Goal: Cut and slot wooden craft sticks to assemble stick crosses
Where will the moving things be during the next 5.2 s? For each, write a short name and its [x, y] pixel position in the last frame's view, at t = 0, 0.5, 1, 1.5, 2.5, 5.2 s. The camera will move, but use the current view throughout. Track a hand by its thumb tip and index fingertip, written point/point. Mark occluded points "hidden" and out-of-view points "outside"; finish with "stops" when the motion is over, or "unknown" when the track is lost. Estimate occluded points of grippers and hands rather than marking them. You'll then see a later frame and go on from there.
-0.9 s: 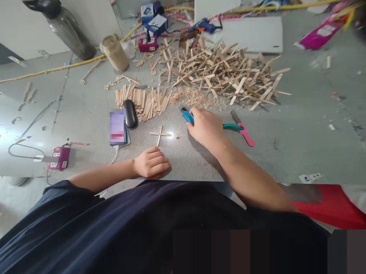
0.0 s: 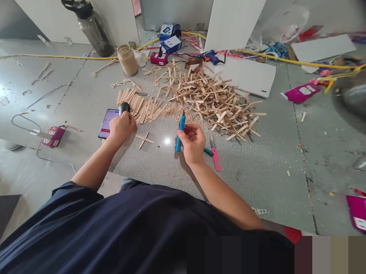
blue utility knife: [181, 131] [172, 140] [183, 133] [206, 134] [203, 133] hidden
wooden craft stick: hidden [155, 162] [156, 161] [177, 164] [170, 141] [160, 161]
left hand: [131, 118]/[129, 121] [148, 162]/[145, 163] [149, 155]/[148, 158] [165, 160]/[166, 161] [162, 135]/[162, 137] [154, 175]/[158, 165]
right hand: [177, 131]/[184, 127] [173, 137]/[181, 123] [187, 130]/[187, 123] [203, 127]/[212, 124] [199, 125]/[201, 124] unknown

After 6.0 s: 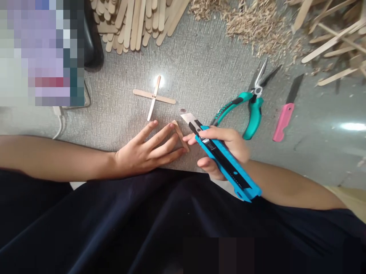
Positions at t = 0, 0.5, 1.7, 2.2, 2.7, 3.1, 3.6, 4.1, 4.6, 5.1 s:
blue utility knife: [224, 158] [223, 158] [221, 174] [216, 177] [222, 175] [218, 175] [226, 174] [222, 172] [220, 171] [218, 174]
wooden craft stick: [181, 135] [179, 138] [180, 138] [179, 138] [180, 137] [180, 136] [179, 134] [179, 130] [176, 129] [175, 131]
left hand: [166, 154]/[186, 147] [165, 153]/[189, 150] [163, 149]/[187, 151] [161, 148]/[181, 149] [165, 151]/[186, 149] [167, 153]/[184, 148] [166, 152]/[182, 147] [167, 153]/[180, 148] [165, 154]/[171, 143] [164, 161]/[175, 148]
right hand: [195, 165]/[197, 133] [193, 170]/[192, 133] [190, 155]/[184, 153] [190, 154]/[181, 152] [190, 155]/[185, 151] [189, 156]/[184, 153] [191, 154]/[186, 149] [189, 154]/[183, 147] [188, 150]/[182, 145] [189, 149]/[183, 148]

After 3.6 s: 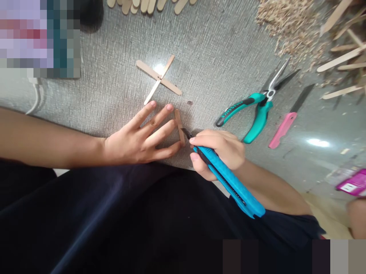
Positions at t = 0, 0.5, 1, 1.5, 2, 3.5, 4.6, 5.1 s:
blue utility knife: [227, 176] [223, 174] [221, 172] [216, 175] [233, 173] [236, 170] [235, 172] [232, 178]
left hand: [163, 145]/[182, 143] [164, 147]/[179, 143] [163, 147]/[170, 136] [159, 155]/[173, 143] [162, 149]/[172, 140] [159, 145]/[175, 142] [172, 165]/[175, 139] [173, 149]/[187, 120]
right hand: [191, 151]/[188, 145] [189, 150]/[184, 143] [188, 146]/[184, 140] [189, 145]/[183, 144] [192, 144]/[184, 140] [192, 144]/[180, 138] [193, 148]/[184, 144] [189, 152]/[180, 147]

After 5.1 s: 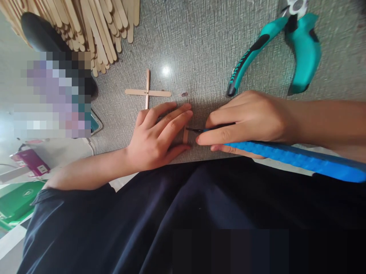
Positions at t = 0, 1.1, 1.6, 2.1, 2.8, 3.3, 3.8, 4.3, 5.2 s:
blue utility knife: [283, 155] [280, 152] [279, 152] [279, 152] [278, 155] [281, 156] [277, 147] [283, 144] [281, 154]
left hand: [193, 147]/[190, 114] [193, 151]/[200, 113] [194, 153]/[194, 111] [194, 152]/[195, 110] [191, 151]/[198, 112] [194, 149]/[196, 112] [192, 150]/[195, 112] [193, 152]/[196, 112] [194, 152]/[192, 104]
right hand: [210, 143]/[197, 143] [210, 142]/[197, 142] [211, 143]/[197, 142] [212, 138]/[197, 141] [216, 140]/[201, 143] [217, 140]/[196, 142] [215, 140]/[195, 140] [217, 137]/[197, 137] [217, 143]/[200, 141]

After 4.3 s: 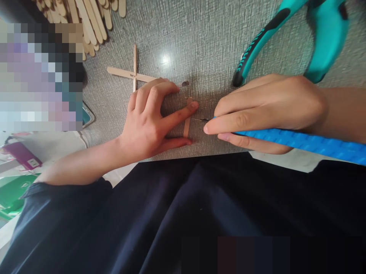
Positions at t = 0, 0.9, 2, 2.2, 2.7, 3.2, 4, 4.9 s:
blue utility knife: [292, 139] [289, 150] [289, 159] [287, 163] [280, 166] hidden [284, 104] [248, 125]
wooden craft stick: [187, 122] [186, 121] [186, 120] [186, 120] [187, 111] [154, 98] [173, 118] [173, 114]
left hand: [191, 147]/[196, 104] [192, 147]/[193, 95] [192, 142]/[191, 96] [192, 144]/[191, 94] [178, 145]/[172, 111] [172, 126]/[157, 118] [191, 153]/[171, 136] [193, 142]/[171, 129]
right hand: [218, 131]/[197, 131] [218, 137]/[200, 136] [214, 136]/[202, 135] [210, 134]/[199, 136] [215, 134]/[204, 146] [191, 132]/[192, 105] [170, 119]/[219, 57] [158, 140]/[202, 80]

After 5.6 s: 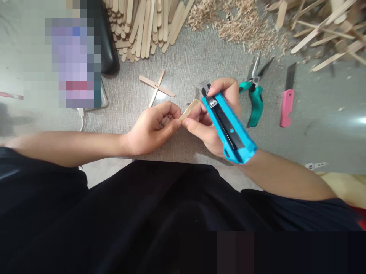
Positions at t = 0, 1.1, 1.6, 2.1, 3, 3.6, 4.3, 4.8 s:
blue utility knife: [227, 126] [207, 131] [192, 133] [199, 122] [214, 132] [229, 142] [215, 152] [214, 152]
wooden craft stick: [188, 111] outside hidden hidden hidden hidden hidden hidden
wooden craft stick: hidden hidden hidden hidden [165, 128] [170, 119] stops
left hand: [191, 123]/[176, 124] outside outside unknown
right hand: [175, 120]/[208, 98] [184, 126]/[184, 102] [175, 134]/[172, 116] [177, 122]/[176, 102] unknown

